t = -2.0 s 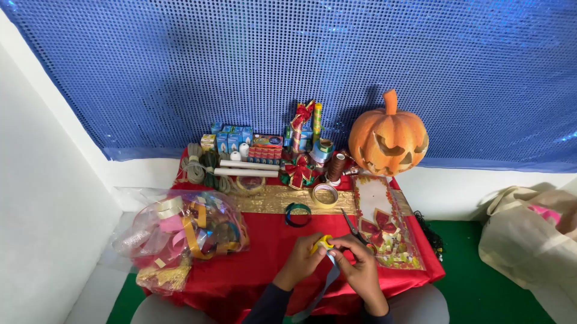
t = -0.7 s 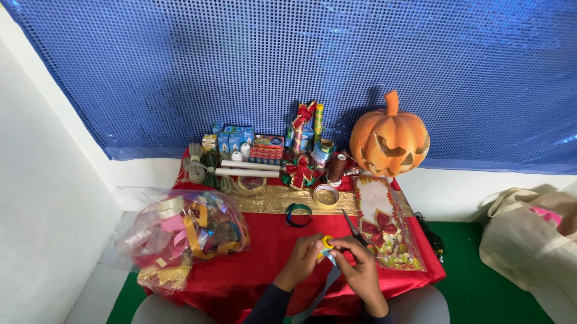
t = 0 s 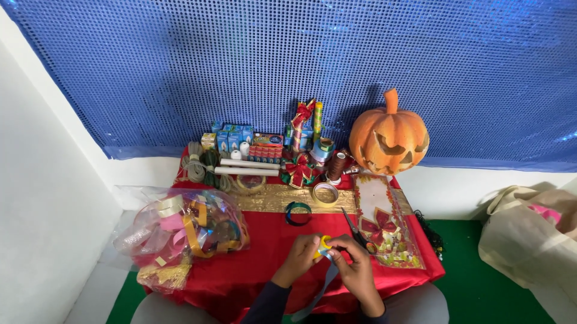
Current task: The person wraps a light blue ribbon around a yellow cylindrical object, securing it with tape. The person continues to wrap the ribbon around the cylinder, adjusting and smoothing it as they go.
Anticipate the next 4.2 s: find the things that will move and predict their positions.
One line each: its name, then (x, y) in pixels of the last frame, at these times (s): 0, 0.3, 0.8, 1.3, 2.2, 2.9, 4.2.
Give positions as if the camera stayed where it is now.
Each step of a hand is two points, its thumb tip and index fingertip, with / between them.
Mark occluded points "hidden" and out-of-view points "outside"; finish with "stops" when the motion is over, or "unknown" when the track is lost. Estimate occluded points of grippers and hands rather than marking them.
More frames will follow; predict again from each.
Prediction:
yellow tube: (322, 247) (316, 248) (316, 249) (310, 255) (303, 265) (311, 278) (309, 282)
light blue ribbon: (330, 274) (324, 276) (321, 277) (318, 280) (322, 273) (330, 280) (332, 279)
left hand: (320, 236)/(316, 258) (313, 237)/(317, 253) (313, 237)/(315, 257) (312, 238)/(313, 257) (310, 227)/(311, 262) (325, 242)/(329, 272) (316, 239)/(327, 268)
right hand: (331, 250)/(328, 244) (323, 250)/(318, 246) (322, 252)/(318, 248) (318, 255)/(314, 251) (321, 247)/(316, 240) (334, 256)/(333, 253) (332, 255)/(328, 250)

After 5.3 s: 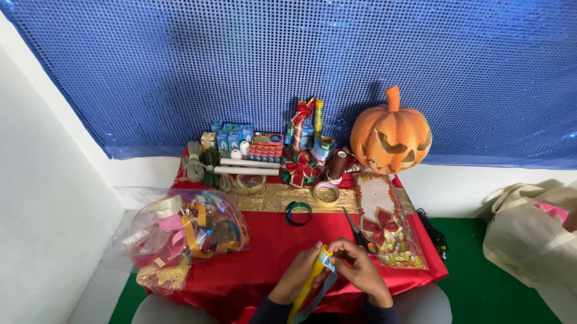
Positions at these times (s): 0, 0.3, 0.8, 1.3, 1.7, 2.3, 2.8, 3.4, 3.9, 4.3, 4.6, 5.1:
yellow tube: (308, 283) (311, 280) (317, 269) (316, 269) (315, 279) (314, 280) stops
light blue ribbon: (330, 280) (333, 278) (341, 273) (340, 272) (339, 273) (339, 275) (329, 269) (334, 276) stops
left hand: (321, 241)/(324, 269) (312, 241)/(325, 267) (333, 266)/(324, 267) (330, 264)/(329, 268) (329, 262)/(331, 262) (319, 255)/(325, 276) (311, 249)/(328, 273) (312, 249)/(328, 274) (315, 250)/(329, 269) (310, 249)/(334, 266) stops
right hand: (330, 257)/(327, 254) (334, 254)/(333, 250) (342, 248)/(341, 242) (341, 250)/(340, 243) (339, 249)/(337, 242) (334, 252)/(333, 240) (328, 254)/(326, 239) (328, 255)/(327, 238) (327, 257)/(326, 239) (326, 258)/(324, 240) (325, 258)/(323, 239) (327, 262)/(327, 246)

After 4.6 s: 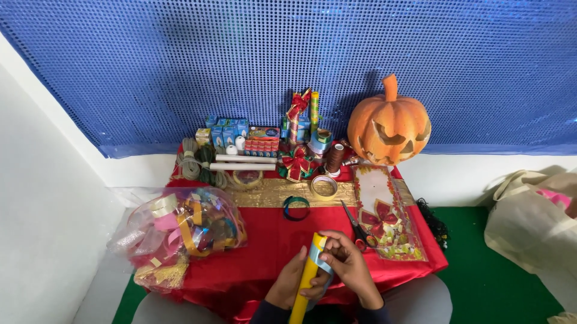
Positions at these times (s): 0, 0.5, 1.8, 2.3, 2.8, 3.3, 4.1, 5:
yellow tube: (307, 278) (309, 280) (308, 275) (298, 264) (299, 265) (297, 266) stops
left hand: (304, 247)/(327, 269) (305, 249)/(327, 267) (311, 245)/(318, 266) (305, 235)/(309, 257) (305, 234)/(310, 258) (304, 236)/(308, 258) (302, 237)/(305, 247) (299, 237)/(304, 249)
right hand: (321, 254)/(319, 234) (324, 257)/(323, 241) (322, 247)/(323, 228) (314, 241)/(314, 233) stops

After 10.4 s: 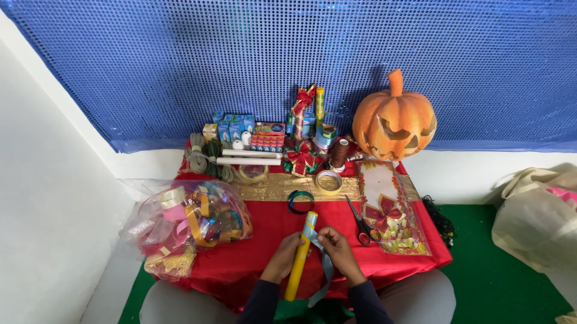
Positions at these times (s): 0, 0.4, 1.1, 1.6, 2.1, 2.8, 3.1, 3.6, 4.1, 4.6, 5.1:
left hand: (304, 242)/(310, 237) (302, 238)/(300, 226) (303, 238)/(301, 228) stops
right hand: (318, 235)/(319, 237) (318, 235)/(319, 236) (318, 234)/(319, 237) (317, 234)/(319, 238) (319, 234)/(320, 237) (319, 233)/(321, 237) (319, 233)/(321, 238) (320, 233)/(321, 238) (318, 233)/(320, 237) (315, 235)/(317, 237) (314, 238)/(308, 233)

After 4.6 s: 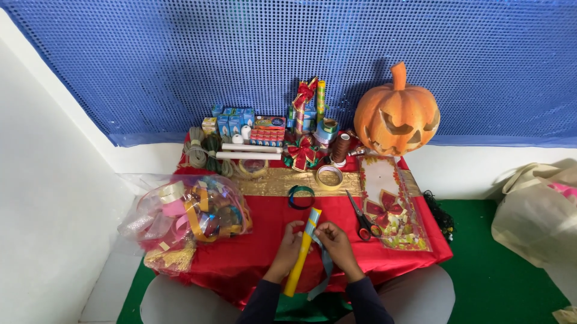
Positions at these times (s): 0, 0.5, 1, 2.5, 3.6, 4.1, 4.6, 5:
left hand: (300, 233)/(304, 225) (301, 233)/(304, 226) (305, 234)/(309, 224) (311, 236)/(302, 219) (304, 235)/(301, 224) (303, 236)/(302, 225) (315, 241)/(309, 227) (314, 241)/(306, 224)

